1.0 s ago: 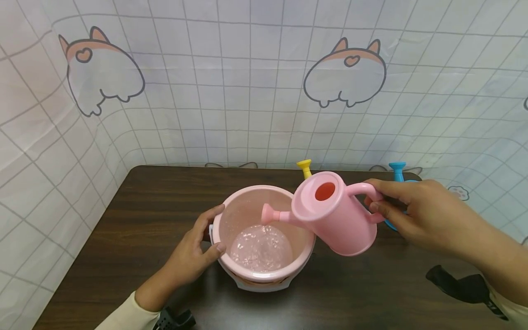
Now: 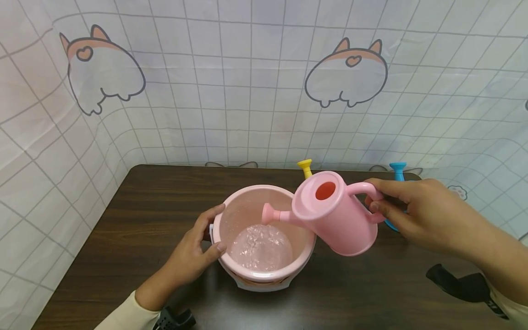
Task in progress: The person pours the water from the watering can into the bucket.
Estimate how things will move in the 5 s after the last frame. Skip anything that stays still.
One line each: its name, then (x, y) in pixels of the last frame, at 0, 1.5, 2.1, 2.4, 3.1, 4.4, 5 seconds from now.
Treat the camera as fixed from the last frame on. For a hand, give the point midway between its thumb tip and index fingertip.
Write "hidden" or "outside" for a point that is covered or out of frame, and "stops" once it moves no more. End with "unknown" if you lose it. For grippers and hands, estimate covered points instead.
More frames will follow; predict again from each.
pink watering can: (333, 214) (333, 215) (333, 216) (334, 217) (334, 216) (323, 208) (329, 213)
right hand: (362, 199) (361, 201) (361, 203) (361, 203) (362, 202) (348, 195) (357, 199)

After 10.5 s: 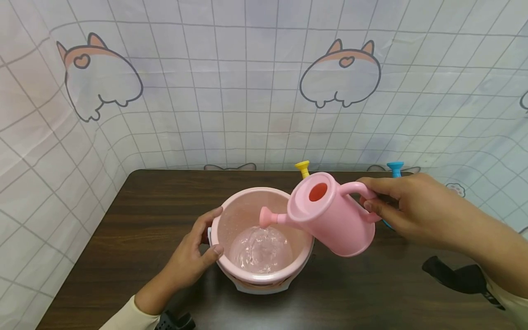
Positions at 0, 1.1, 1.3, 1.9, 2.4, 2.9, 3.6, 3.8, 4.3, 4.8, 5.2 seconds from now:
pink watering can: (330, 214) (328, 215) (327, 215) (326, 215) (326, 214) (325, 214) (324, 213) (324, 213) (324, 214) (321, 213) (319, 213)
right hand: (355, 201) (350, 199) (350, 198) (349, 201) (349, 201) (348, 200) (345, 199) (348, 200) (344, 199) stops

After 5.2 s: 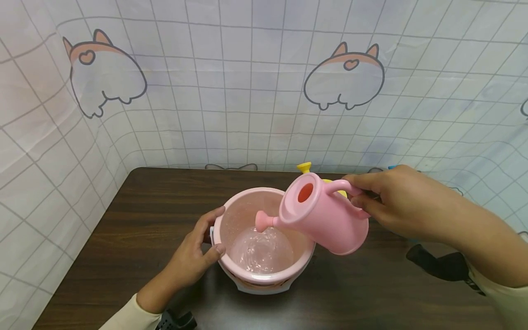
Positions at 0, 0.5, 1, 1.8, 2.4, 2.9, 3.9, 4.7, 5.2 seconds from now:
pink watering can: (323, 214) (322, 215) (320, 214) (316, 214) (311, 214) (308, 215) (305, 216) (309, 211) (318, 209)
right hand: (346, 200) (346, 202) (344, 198) (338, 197) (322, 194) (316, 198) (308, 194) (309, 191) (333, 189)

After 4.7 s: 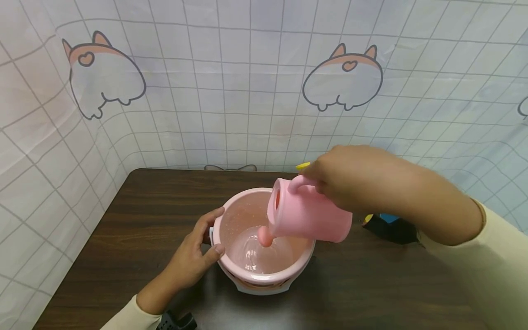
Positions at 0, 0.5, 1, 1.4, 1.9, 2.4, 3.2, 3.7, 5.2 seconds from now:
pink watering can: (308, 212) (317, 210) (326, 211) (332, 213) (346, 209) (374, 190) (376, 194) (369, 200) (369, 206)
right hand: (307, 191) (332, 189) (348, 194) (361, 200) (377, 212) (400, 204) (391, 208) (380, 212) (419, 217)

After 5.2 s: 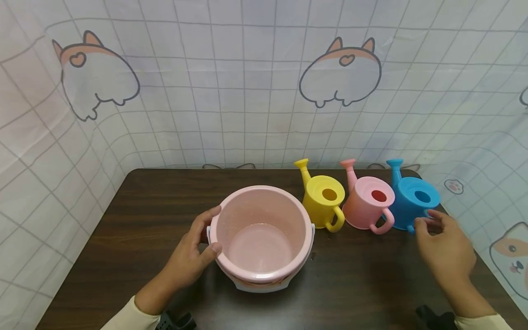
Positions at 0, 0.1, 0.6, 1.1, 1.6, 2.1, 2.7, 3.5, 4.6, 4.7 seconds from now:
blue watering can: (413, 202) (413, 202) (413, 202) (413, 202) (413, 202) (416, 200) (434, 185) (426, 170) (380, 185) (376, 186)
right hand: (419, 213) (425, 213) (423, 219) (418, 222) (417, 223) (421, 221) (446, 208) (449, 188) (412, 202) (410, 202)

